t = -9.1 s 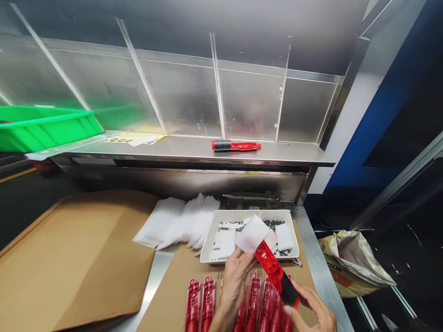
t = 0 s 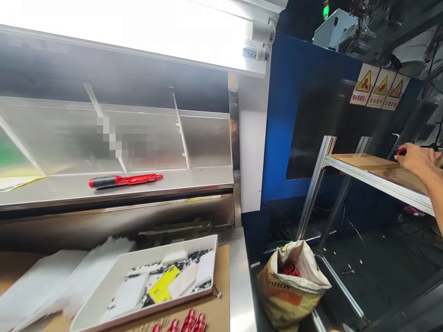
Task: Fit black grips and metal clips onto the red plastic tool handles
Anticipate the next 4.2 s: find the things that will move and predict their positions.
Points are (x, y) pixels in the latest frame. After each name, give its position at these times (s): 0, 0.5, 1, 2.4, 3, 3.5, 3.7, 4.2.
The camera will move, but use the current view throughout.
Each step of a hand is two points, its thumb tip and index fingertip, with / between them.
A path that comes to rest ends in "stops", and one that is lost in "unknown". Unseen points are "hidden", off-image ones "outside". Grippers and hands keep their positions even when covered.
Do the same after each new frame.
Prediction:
red tool handle with black grip: (401, 152) (306, 167) outside outside outside outside outside (81, 321)
right hand: (387, 149)/(393, 152) (315, 178)/(326, 169) outside outside outside outside outside (214, 303)/(217, 299)

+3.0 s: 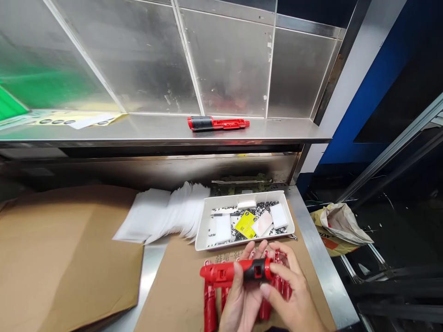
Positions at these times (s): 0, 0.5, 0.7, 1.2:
red tool handle with black grip: (237, 271) (247, 273) (245, 271) (227, 238)
left hand: (238, 261)/(250, 244) (242, 259)/(255, 248) (243, 257)/(255, 249) (242, 243)/(230, 226)
right hand: (262, 289)/(258, 275) (265, 291)/(266, 290) (261, 288)/(263, 284) (293, 238)/(293, 235)

